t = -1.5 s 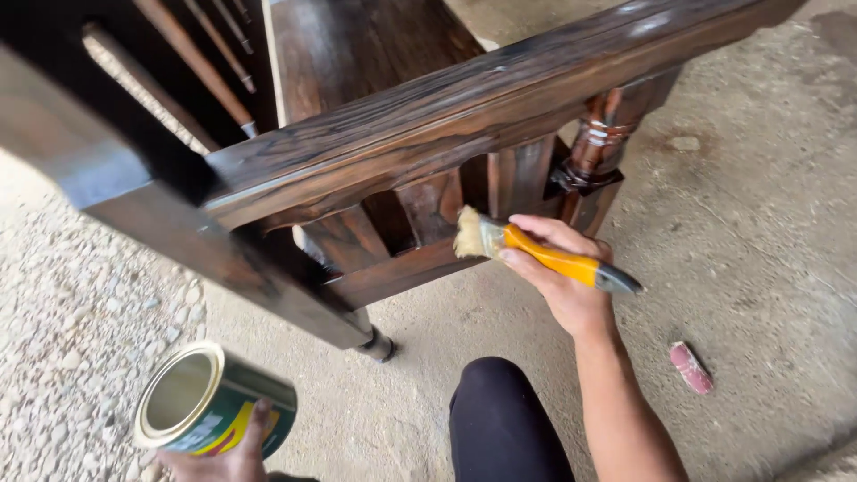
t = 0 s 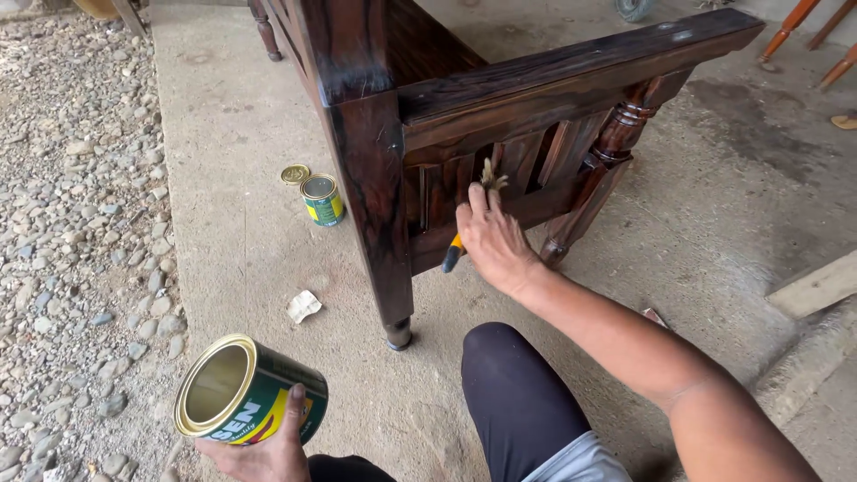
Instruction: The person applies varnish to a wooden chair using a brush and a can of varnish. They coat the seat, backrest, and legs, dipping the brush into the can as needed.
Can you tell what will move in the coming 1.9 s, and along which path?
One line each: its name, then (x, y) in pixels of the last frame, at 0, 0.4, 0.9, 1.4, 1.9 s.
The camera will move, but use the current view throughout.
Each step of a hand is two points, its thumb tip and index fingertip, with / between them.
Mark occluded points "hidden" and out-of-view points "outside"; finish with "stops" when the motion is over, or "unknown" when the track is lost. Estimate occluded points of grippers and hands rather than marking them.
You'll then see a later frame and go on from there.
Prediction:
paintbrush with yellow handle: (470, 221) (464, 222) (468, 214) (481, 196) (553, 213)
right hand: (483, 219)/(479, 212) (476, 225)/(472, 213) (469, 212)/(476, 202) (471, 192)/(482, 189) (529, 200)/(530, 203)

